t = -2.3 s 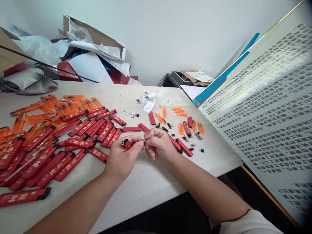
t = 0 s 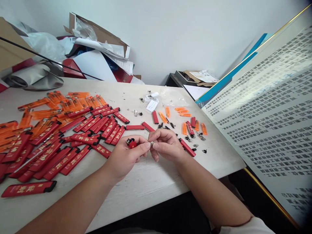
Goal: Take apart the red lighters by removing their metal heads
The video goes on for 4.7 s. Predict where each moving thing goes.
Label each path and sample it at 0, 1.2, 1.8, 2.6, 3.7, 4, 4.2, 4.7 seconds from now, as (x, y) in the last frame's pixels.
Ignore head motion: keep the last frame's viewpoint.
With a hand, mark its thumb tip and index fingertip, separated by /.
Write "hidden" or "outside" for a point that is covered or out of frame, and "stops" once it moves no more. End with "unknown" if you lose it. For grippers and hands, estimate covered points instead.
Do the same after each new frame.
small metal lighter part: (152, 144) (149, 144) (147, 141) (147, 141) (150, 147) (151, 147) (151, 148) (151, 151)
left hand: (152, 144)/(146, 153) (150, 142)/(143, 151) (146, 141)/(142, 147) (147, 140)/(145, 149) (151, 147)/(145, 155) (153, 148)/(145, 157) (153, 149)/(145, 156) (155, 152)/(145, 160)
right hand: (154, 145)/(151, 142) (152, 143)/(150, 142) (149, 142)/(147, 139) (150, 141)/(150, 143) (150, 142)/(151, 147) (150, 143)/(153, 148) (151, 144)/(153, 148) (150, 148)/(152, 150)

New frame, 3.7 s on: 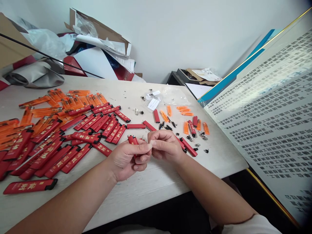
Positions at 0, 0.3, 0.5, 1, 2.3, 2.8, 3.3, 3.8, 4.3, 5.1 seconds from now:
red lighter with black top: (134, 143) (134, 143) (134, 143) (134, 145) (136, 146) (136, 146) (137, 148) (137, 149) (132, 146) (139, 163)
small metal lighter part: (151, 146) (152, 147) (152, 148) (152, 150) (153, 149) (153, 151) (154, 154) (154, 156) (153, 142) (152, 143)
left hand: (152, 146)/(146, 154) (154, 148)/(146, 157) (155, 149)/(146, 156) (156, 152)/(146, 160) (153, 151)/(147, 160) (153, 155)/(147, 162) (155, 157)/(150, 165) (156, 159)/(148, 164) (154, 145)/(153, 146) (147, 148)/(155, 143)
right hand: (151, 141)/(153, 147) (152, 143)/(154, 147) (152, 143)/(154, 148) (151, 147)/(153, 150) (154, 147)/(155, 150) (154, 149)/(156, 154) (154, 151)/(158, 155) (153, 154)/(158, 157) (156, 138)/(158, 143) (155, 138)/(154, 146)

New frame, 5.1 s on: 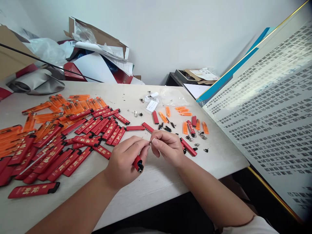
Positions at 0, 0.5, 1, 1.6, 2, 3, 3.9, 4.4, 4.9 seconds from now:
red lighter with black top: (138, 164) (139, 165) (137, 166) (136, 163) (135, 167) (135, 165) (140, 147) (140, 153) (141, 160)
small metal lighter part: (150, 144) (150, 145) (148, 145) (148, 144) (148, 145) (149, 147) (151, 145) (148, 152) (148, 157)
left hand: (145, 149)/(153, 144) (146, 150)/(153, 146) (146, 150)/(152, 147) (146, 148)/(149, 147) (146, 150)/(149, 149) (147, 149)/(152, 152) (138, 145)/(143, 145) (145, 151)/(148, 153) (152, 159)/(150, 165)
right hand: (153, 139)/(153, 147) (152, 141)/(154, 147) (152, 143)/(152, 148) (151, 141)/(152, 146) (151, 143)/(152, 148) (153, 146)/(150, 149) (157, 146)/(153, 147) (155, 152)/(149, 152) (156, 156)/(150, 160)

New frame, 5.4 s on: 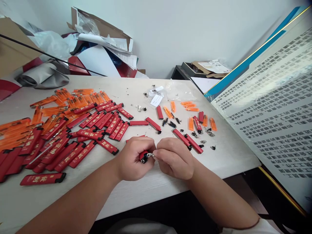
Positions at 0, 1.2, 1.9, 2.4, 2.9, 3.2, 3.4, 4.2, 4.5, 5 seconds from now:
red lighter with black top: (143, 157) (136, 151) (139, 153) (141, 151) (142, 150) (135, 151) (134, 149) (131, 144) (131, 142) (129, 138)
small metal lighter part: (150, 155) (154, 139) (154, 146) (150, 149) (151, 148) (153, 137) stops
left hand: (154, 156)/(152, 161) (153, 142)/(157, 142) (151, 148)/(152, 153) (152, 149)/(151, 154) (152, 149)/(150, 153) (154, 143)/(156, 141) (153, 141)/(156, 143) (150, 137)/(150, 145) stops
right hand: (159, 156)/(153, 158) (159, 139)/(158, 144) (159, 147)/(156, 148) (157, 151)/(153, 153) (157, 148)/(155, 149) (158, 136)/(159, 142) (157, 136)/(157, 142) (154, 137)/(154, 143) stops

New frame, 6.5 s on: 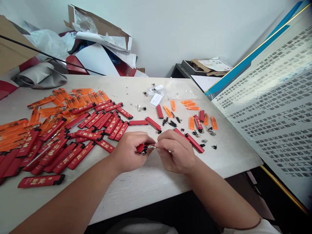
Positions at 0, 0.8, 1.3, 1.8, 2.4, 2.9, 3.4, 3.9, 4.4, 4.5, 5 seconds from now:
red lighter with black top: (142, 149) (147, 141) (150, 136) (151, 136) (148, 137) (151, 140) (151, 138) (148, 136) stops
small metal lighter part: (152, 147) (153, 139) (156, 135) (157, 136) (155, 136) (157, 140) (157, 137) (155, 135) stops
left hand: (151, 147)/(153, 150) (152, 144)/(147, 142) (156, 139)/(153, 134) (156, 141)/(153, 135) (151, 140)/(156, 134) (155, 145)/(159, 138) (155, 143)/(160, 135) (152, 138)/(157, 132) (154, 139)/(157, 132) stops
right hand: (159, 148)/(154, 150) (158, 139)/(157, 145) (159, 138)/(157, 139) (160, 138)/(157, 140) (159, 137)/(156, 142) (161, 140)/(161, 148) (161, 139)/(161, 146) (159, 135)/(160, 142) stops

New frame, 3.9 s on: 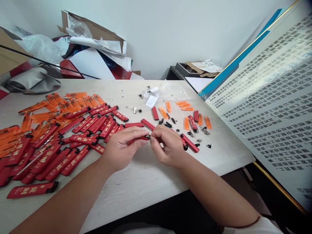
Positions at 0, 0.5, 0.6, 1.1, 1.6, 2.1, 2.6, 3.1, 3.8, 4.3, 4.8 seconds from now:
small metal lighter part: (149, 136) (149, 136) (150, 135) (150, 136) (160, 133) (150, 125) (156, 135) (154, 141) (150, 136) stops
right hand: (153, 137)/(154, 144) (153, 137)/(154, 144) (153, 137)/(155, 144) (153, 137)/(155, 145) (163, 133)/(163, 140) (157, 125)/(158, 132) (163, 134)/(159, 137) (161, 139)/(158, 146) (158, 136)/(153, 141) (155, 136)/(151, 138) (156, 136)/(150, 139)

